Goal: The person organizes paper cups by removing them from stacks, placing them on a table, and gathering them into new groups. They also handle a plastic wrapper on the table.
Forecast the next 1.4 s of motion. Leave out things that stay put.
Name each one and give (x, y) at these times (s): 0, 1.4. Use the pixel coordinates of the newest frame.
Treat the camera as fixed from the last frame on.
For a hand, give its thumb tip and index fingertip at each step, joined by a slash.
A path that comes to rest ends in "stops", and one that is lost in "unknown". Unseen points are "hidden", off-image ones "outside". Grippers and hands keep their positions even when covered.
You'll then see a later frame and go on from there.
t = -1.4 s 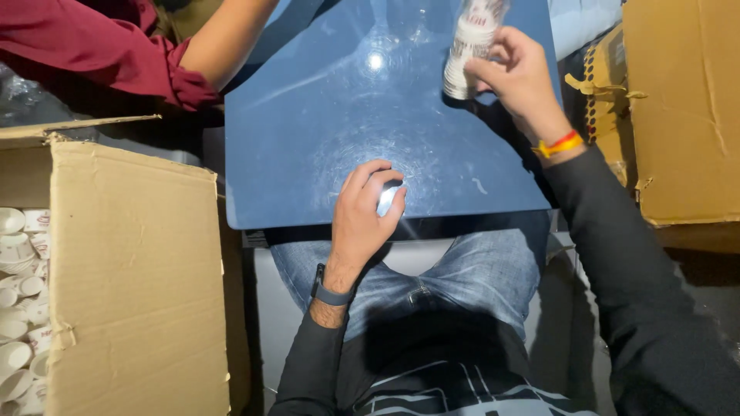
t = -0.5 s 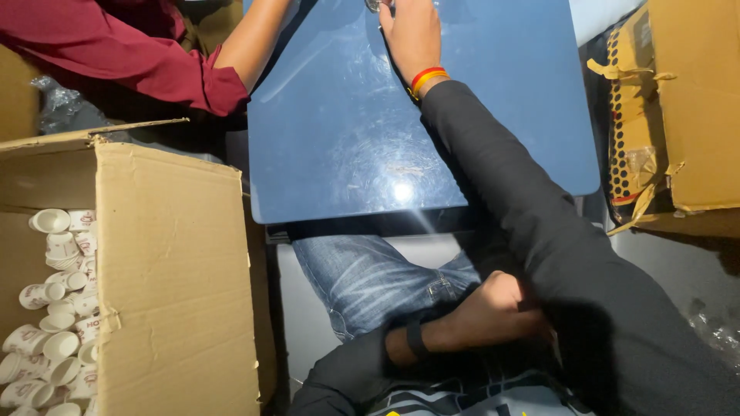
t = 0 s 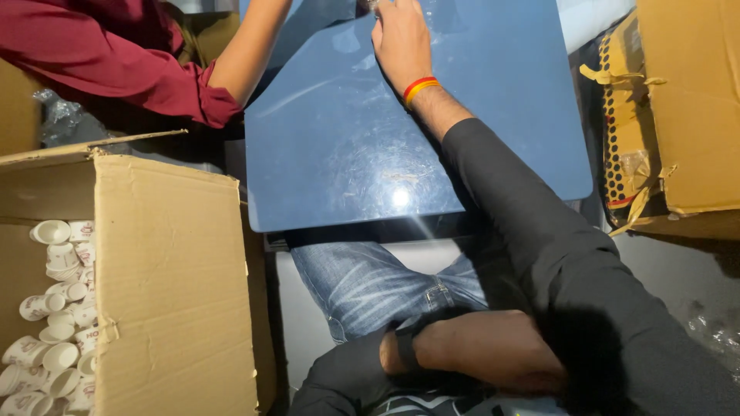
left hand: (550, 389)/(557, 390) (440, 166)/(438, 166)
right hand: (379, 22)/(377, 12) (653, 362)/(664, 356)

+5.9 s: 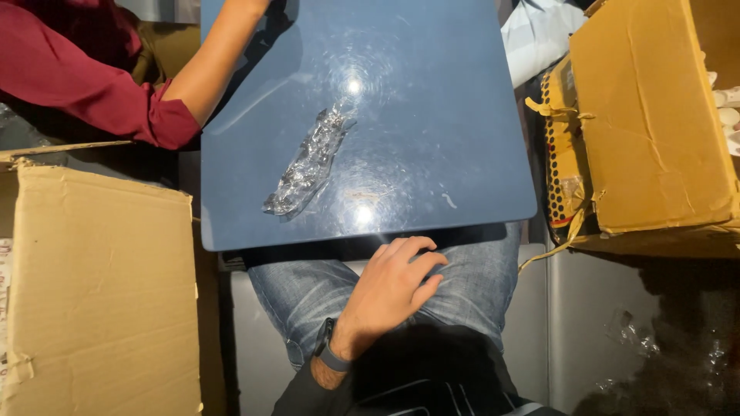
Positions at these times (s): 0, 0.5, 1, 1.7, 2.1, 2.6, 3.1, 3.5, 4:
white paper cup stack: hidden (717, 128) (427, 170) (418, 174) (395, 163) stops
white paper cup: hidden hidden (442, 177) (448, 175) (463, 162) (394, 166) hidden hidden hidden
white paper cup: hidden hidden (412, 201) (393, 200) (390, 198) (373, 199) (395, 197) (446, 199) (460, 180)
white paper cup: hidden hidden (398, 220) (372, 218) (369, 215) (355, 219) (344, 218) (384, 169) hidden
left hand: (440, 280)/(441, 260) (427, 254)/(421, 223) (420, 235)/(412, 183) (387, 212)/(384, 187) (382, 211)/(380, 186) (364, 207)/(360, 188) (344, 212)/(349, 196) (396, 187)/(380, 153) (397, 183)/(370, 143)

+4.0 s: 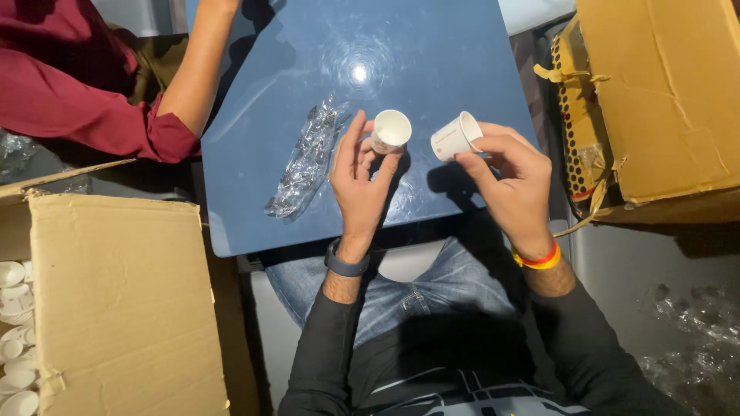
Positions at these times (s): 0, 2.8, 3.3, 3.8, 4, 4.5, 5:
white paper cup: hidden hidden hidden (718, 14) (478, 132) (451, 146) (459, 133)
white paper cup: hidden hidden hidden hidden (434, 144) (378, 148) (378, 148)
white paper cup: hidden hidden hidden (686, 60) (462, 168) (431, 179) (439, 181)
left hand: (396, 151)/(366, 115) (407, 145)/(383, 117) (412, 146)/(385, 117) (411, 165)/(380, 139) (450, 206)/(428, 154) (435, 198)/(426, 174) (439, 208)/(425, 178)

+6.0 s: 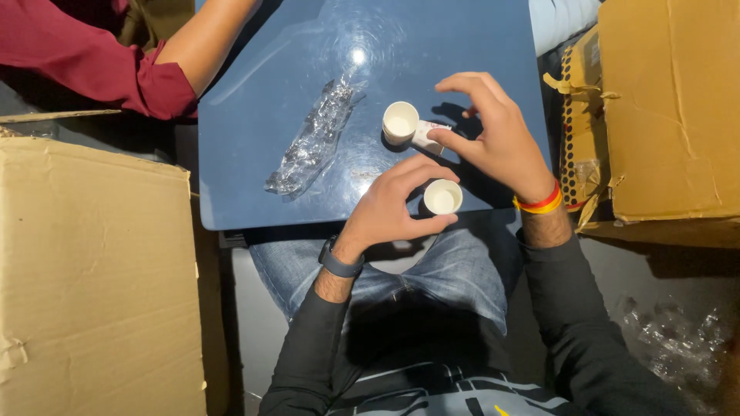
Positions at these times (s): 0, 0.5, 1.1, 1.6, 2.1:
white paper cup: (431, 136) (431, 136) (406, 105) (382, 122) hidden
white paper cup: (442, 199) (432, 190) (431, 194) (430, 193) (421, 170)
left hand: (451, 221)/(452, 183) (444, 204)/(436, 174) (447, 211)/(436, 179) (446, 214)/(432, 181) (440, 198)/(430, 150)
right hand: (428, 141)/(433, 96) (450, 138)/(468, 111) (439, 109)/(463, 81) (412, 129)/(395, 100) (450, 168)/(466, 98)

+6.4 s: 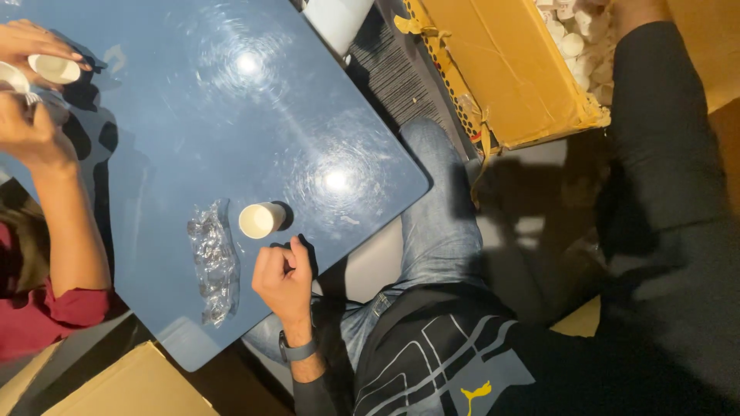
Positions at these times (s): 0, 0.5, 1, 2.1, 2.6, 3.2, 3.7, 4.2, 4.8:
white paper cup stack: (261, 220) (261, 220) (261, 220) (261, 220) (261, 220) (237, 277) (158, 377) stops
white paper cup: hidden hidden hidden hidden (291, 322) (245, 259) hidden hidden hidden
white paper cup: hidden hidden hidden hidden (272, 303) (256, 271) (235, 272) hidden hidden
short stack of printed paper cups: hidden hidden hidden outside (287, 282) (291, 258) (253, 267) (277, 321) (264, 323)
left hand: (296, 239)/(292, 265) (293, 241)/(290, 267) (289, 243)/(290, 270) (312, 265)/(299, 279) (309, 321)/(267, 315) (271, 264)/(219, 259) (304, 313)/(238, 302) (294, 330)/(263, 296) (272, 335)/(250, 302)

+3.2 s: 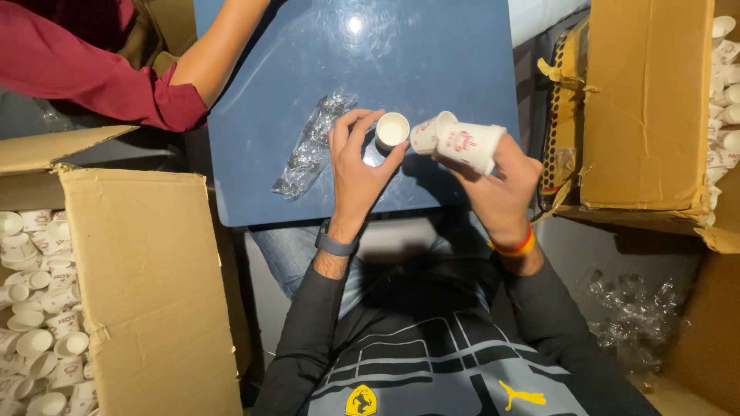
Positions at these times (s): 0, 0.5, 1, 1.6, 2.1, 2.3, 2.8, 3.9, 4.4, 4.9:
white paper cup stack: (391, 133) (387, 127) (387, 127) (387, 127) (387, 127) (387, 127) (387, 127) (427, 86) (426, 87) (405, 124)
white paper cup: (430, 134) (405, 124) hidden hidden hidden hidden hidden hidden hidden hidden
short stack of printed paper cups: (471, 144) (423, 131) (392, 192) (370, 189) (374, 187) (378, 189) (416, 119) hidden hidden hidden
left hand: (405, 149)/(377, 110) (410, 205)/(371, 154) (395, 211)/(388, 166) (373, 201)/(369, 164) (381, 200)/(371, 159) (381, 199)/(367, 154) (398, 178)/(362, 131) (415, 127)/(393, 95) (416, 127)/(394, 95) (416, 147)/(394, 116)
right hand: (440, 152)/(457, 131) (412, 150)/(420, 133) (414, 209)/(411, 198) (408, 140)/(413, 112) (419, 146)/(416, 135) (419, 131)/(418, 110) (419, 154)/(420, 138) (668, 130)/(694, 116) (689, 87)/(702, 93) (610, 86)/(615, 85)

